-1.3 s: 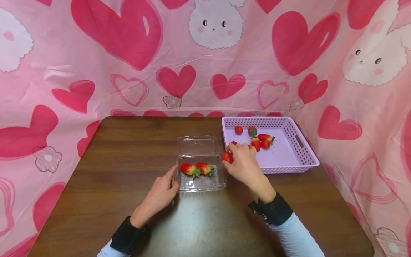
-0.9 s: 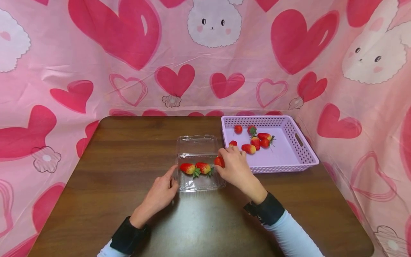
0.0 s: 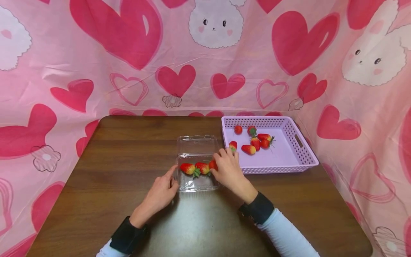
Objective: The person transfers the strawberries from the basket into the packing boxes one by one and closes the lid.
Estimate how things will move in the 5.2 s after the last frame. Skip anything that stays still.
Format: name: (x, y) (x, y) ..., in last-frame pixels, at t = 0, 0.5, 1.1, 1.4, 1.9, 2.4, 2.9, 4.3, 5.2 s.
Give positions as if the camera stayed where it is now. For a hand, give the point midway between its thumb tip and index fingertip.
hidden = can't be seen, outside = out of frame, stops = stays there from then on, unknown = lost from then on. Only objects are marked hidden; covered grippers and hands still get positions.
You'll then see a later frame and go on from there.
right hand: (211, 167) (212, 171) (212, 170) (212, 169) (213, 165) (216, 162) (224, 153) (247, 139) (247, 143)

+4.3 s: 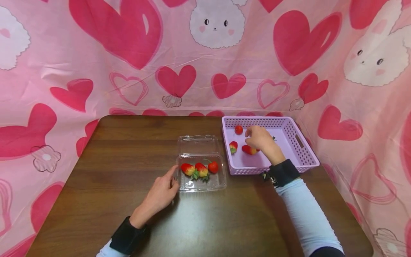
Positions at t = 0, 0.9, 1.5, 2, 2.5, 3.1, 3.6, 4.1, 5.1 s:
right hand: (248, 139) (247, 144) (248, 144) (247, 144) (247, 148) (252, 153) (252, 153) (249, 151) (246, 149)

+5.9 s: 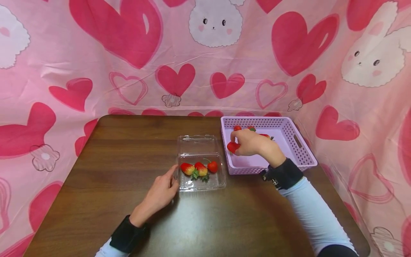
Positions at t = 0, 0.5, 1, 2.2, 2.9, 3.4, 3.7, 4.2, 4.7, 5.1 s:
large red and yellow strawberry: (234, 148) (219, 155) (209, 164) (188, 178) (186, 179) stops
right hand: (234, 150) (219, 157) (206, 165) (185, 181) (184, 182) (186, 181) (188, 176) (195, 169) (204, 154) (218, 145)

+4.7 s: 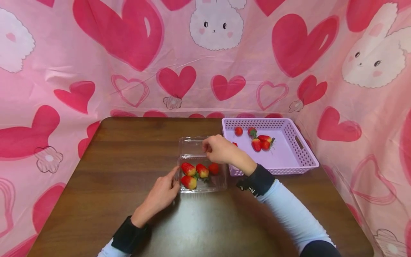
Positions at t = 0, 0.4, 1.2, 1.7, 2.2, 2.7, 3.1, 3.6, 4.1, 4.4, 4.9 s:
right hand: (205, 155) (219, 147) (233, 141) (236, 141) (235, 141) (233, 144) (231, 146) (229, 146) (229, 148) (230, 150) (232, 151)

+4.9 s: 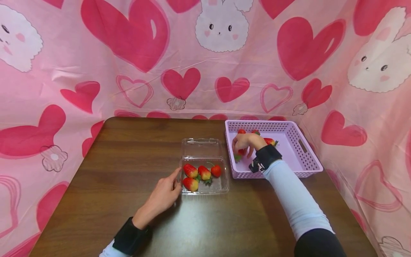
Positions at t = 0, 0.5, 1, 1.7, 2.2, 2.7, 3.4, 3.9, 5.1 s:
red and yellow strawberry with green leaves: (240, 152) (242, 151) (242, 151) (240, 147) (233, 147) (225, 156) (213, 169) (205, 175) (203, 183)
right hand: (235, 153) (235, 152) (236, 151) (237, 149) (230, 150) (221, 159) (208, 170) (200, 177) (200, 186)

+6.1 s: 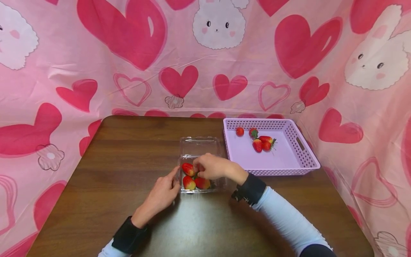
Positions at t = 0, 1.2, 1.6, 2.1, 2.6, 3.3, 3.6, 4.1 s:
right hand: (196, 177) (218, 148) (231, 143) (237, 142) (245, 141) (254, 141) stops

